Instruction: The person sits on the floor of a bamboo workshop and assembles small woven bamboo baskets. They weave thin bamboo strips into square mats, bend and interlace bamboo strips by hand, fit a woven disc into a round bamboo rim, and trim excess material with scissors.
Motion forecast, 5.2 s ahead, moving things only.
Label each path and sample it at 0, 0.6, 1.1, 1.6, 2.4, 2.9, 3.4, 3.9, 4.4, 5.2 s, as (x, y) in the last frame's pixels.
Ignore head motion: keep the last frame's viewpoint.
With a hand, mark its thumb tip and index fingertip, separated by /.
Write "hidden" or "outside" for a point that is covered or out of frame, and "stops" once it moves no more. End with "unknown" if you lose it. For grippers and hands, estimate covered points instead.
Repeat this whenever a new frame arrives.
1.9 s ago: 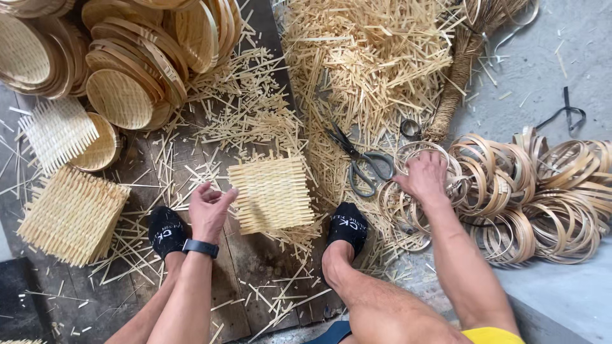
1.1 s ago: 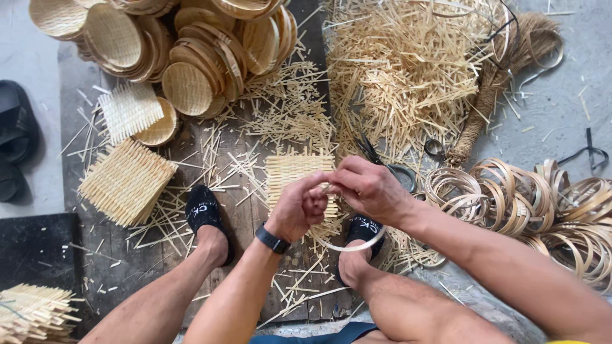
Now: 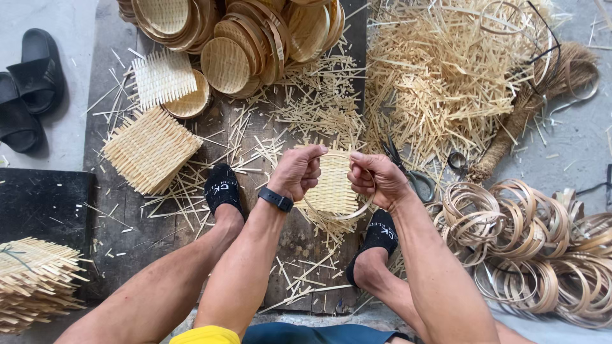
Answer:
square woven bamboo mat: (333, 183) (333, 183) (333, 183) (333, 183) (333, 183) (338, 180) (336, 180) (335, 184) (350, 190) (344, 175)
thin bamboo rim ring: (337, 185) (324, 183) (321, 184) (322, 178) (324, 181) (332, 185) stops
round wooden mold with handle: hidden hidden hidden hidden hidden (390, 239) (390, 239) (360, 204) (331, 169) (329, 185)
large metal scissors: (407, 174) (407, 174) (407, 174) (407, 174) (407, 174) (407, 174) (407, 174) (407, 174) (407, 174) (399, 188)
left hand: (325, 146)/(313, 157) (299, 177)/(295, 175) (297, 181)/(293, 174) (300, 173)/(295, 167) (305, 167)/(300, 168) (333, 156)/(333, 153) (331, 156)/(327, 159) (330, 150)/(328, 152) (323, 194)/(328, 189) (317, 194)/(340, 169)
right hand: (358, 153)/(357, 171) (347, 179)/(351, 173) (345, 179)/(346, 175) (344, 171)/(347, 167) (345, 174)/(347, 172) (320, 201)/(320, 213) (342, 172)/(345, 177) (343, 164)/(347, 172) (458, 170)/(467, 169) (383, 204)/(391, 207)

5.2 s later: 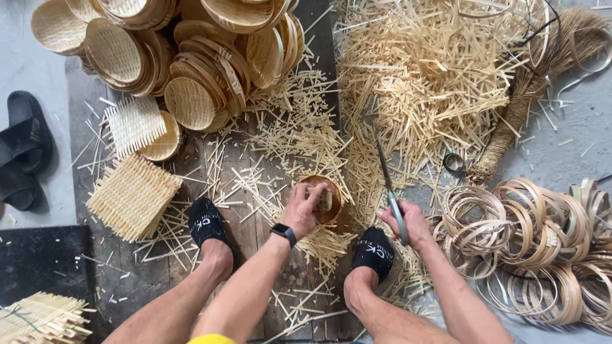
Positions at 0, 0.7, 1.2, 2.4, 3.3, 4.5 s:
large metal scissors: (392, 196) (368, 206) (364, 197) (355, 191) stops
left hand: (309, 209)/(327, 182) (328, 218)/(316, 186) (319, 220)/(326, 188) (307, 215)/(325, 193) (317, 210)/(322, 190) (320, 218)/(331, 194)
right hand: (378, 214)/(388, 215) (369, 221)/(389, 206) (376, 205)/(388, 195) (371, 199)/(379, 185) (376, 200)/(382, 188) (373, 201)/(383, 189)

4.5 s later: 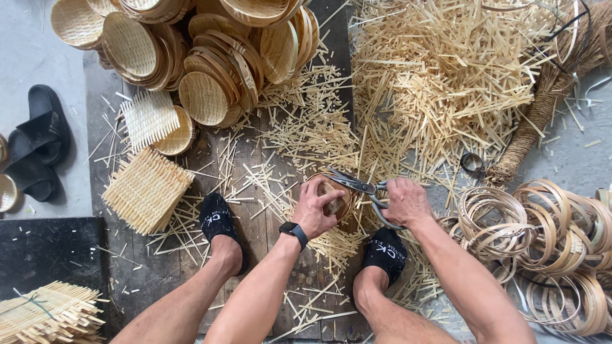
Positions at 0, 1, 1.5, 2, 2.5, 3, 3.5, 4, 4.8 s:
square woven bamboo mat: (326, 199) (337, 216) (331, 207) (344, 205) (308, 187) hidden hidden hidden hidden
thin bamboo rim ring: (326, 199) (337, 212) (331, 206) (343, 198) (308, 187) hidden hidden hidden hidden
round wooden mold with handle: (329, 199) (338, 219) (331, 204) (349, 208) (364, 203) (354, 196) (339, 197) (348, 207) hidden
large metal scissors: (369, 191) (416, 178) stops
pale square woven bamboo mat: (150, 118) (150, 118) (150, 118) (150, 118) (150, 118) (150, 118) (150, 118) (131, 111) (323, 203)
left hand: (331, 217)/(343, 194) (327, 195)/(327, 188) (313, 215)/(318, 214) (336, 194)/(332, 188) (298, 150)/(300, 161) (316, 150)/(315, 165) (230, 142)/(224, 136) (149, 114)/(151, 121) (295, 214)/(283, 207)
right hand: (385, 202)/(396, 190) (354, 204)/(355, 201) (351, 211)/(350, 214) (338, 210)/(345, 204) (377, 204)/(368, 204) (368, 196)/(347, 192) (357, 203)/(356, 199) (407, 228)/(400, 227) (350, 203)/(359, 190)

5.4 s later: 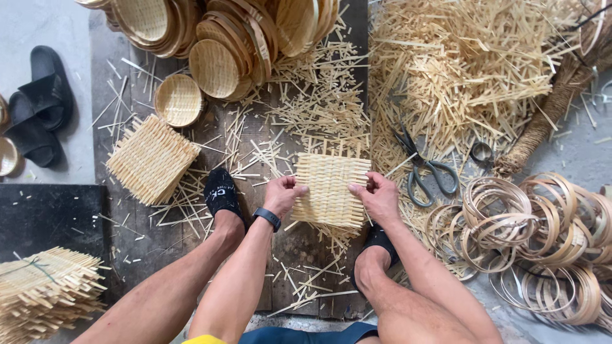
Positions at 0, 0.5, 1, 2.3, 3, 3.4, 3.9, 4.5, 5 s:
thin bamboo rim ring: hidden hidden (562, 238) (359, 231) (355, 241) (339, 202) (338, 192) (336, 181) (334, 187)
left hand: (307, 187)/(303, 183) (292, 193)/(278, 179) (295, 165)/(275, 149) (315, 166)/(338, 174) (323, 154)/(319, 197) (306, 155)/(308, 174) (311, 141)/(300, 156) (310, 165)/(309, 164) (311, 175)/(307, 172)
right hand: (352, 186)/(357, 178) (440, 203)/(457, 200) (542, 237)/(546, 239) (358, 182)/(353, 174) (332, 189)/(342, 183) (371, 153)/(350, 172) (367, 150)/(367, 181) (361, 176)/(367, 171) (359, 183)/(364, 179)

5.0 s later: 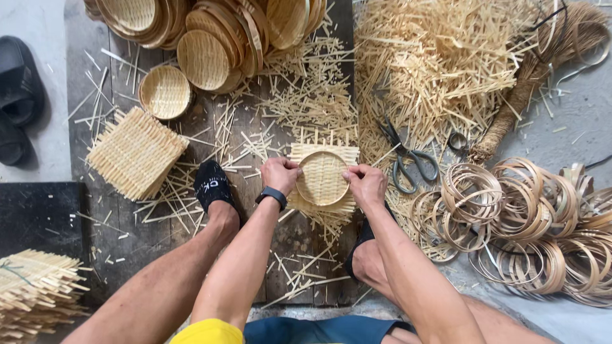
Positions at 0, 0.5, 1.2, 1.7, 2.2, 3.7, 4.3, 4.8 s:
round wooden mold with handle: hidden hidden hidden (392, 243) (392, 243) (333, 172) (329, 171) (333, 174)
large metal scissors: (405, 156) (405, 156) (405, 156) (405, 156) (405, 156) (399, 168) (377, 178) (372, 172)
pale square woven bamboo mat: (322, 176) (322, 176) (322, 176) (331, 189) (325, 194) (337, 170) (334, 168) (337, 172)
thin bamboo rim ring: (322, 179) (322, 175) (322, 182) (326, 191) (318, 195) (329, 173) stops
left hand: (300, 168)/(296, 165) (303, 166)/(297, 161) (306, 161)/(298, 163) (333, 158)/(335, 155) (329, 164)/(327, 162) (337, 188)/(336, 159) (339, 188)/(326, 155) (332, 194)/(337, 162)
right hand: (346, 174)/(351, 170) (345, 168)/(349, 163) (342, 173)/(346, 171) (316, 203)/(315, 217) (310, 211)/(311, 226) (399, 199)/(414, 176) (376, 193)/(399, 181) (391, 173)/(397, 174)

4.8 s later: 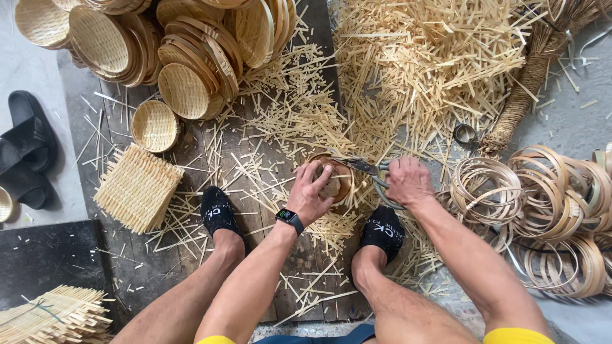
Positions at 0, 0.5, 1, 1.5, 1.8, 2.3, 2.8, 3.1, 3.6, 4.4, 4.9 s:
round wooden mold with handle: (328, 182) (329, 184) (324, 182) (323, 182) (318, 181) (323, 179) (322, 184) (321, 183) (324, 185) (328, 200) (328, 189)
large metal scissors: (373, 173) (373, 174) (375, 174) (367, 173) (371, 171) (366, 171) (364, 172) (368, 172) (361, 171) (409, 157) (409, 157)
pale square woven bamboo mat: (328, 182) (327, 182) (324, 182) (323, 181) (317, 178) (321, 176) (321, 183) (321, 183) (324, 185) (328, 197) (328, 191)
left hand: (331, 201)/(331, 168) (325, 194)/(325, 166) (331, 198)/(332, 172) (337, 196)/(337, 173) (325, 202)/(339, 186) (328, 203)/(323, 167) (317, 202)/(326, 169) (314, 199)/(335, 177) (326, 206)/(339, 190) (326, 173)/(324, 168) (308, 172)/(314, 172)
right hand: (394, 171)/(401, 171) (395, 175)/(400, 172) (389, 178)/(401, 168) (378, 182)/(389, 169) (378, 181)/(396, 166) (378, 182)/(396, 168) (385, 176)/(390, 167) (377, 184)/(393, 164) (378, 181)/(389, 165) (349, 188)/(350, 183) (354, 190)/(352, 191)

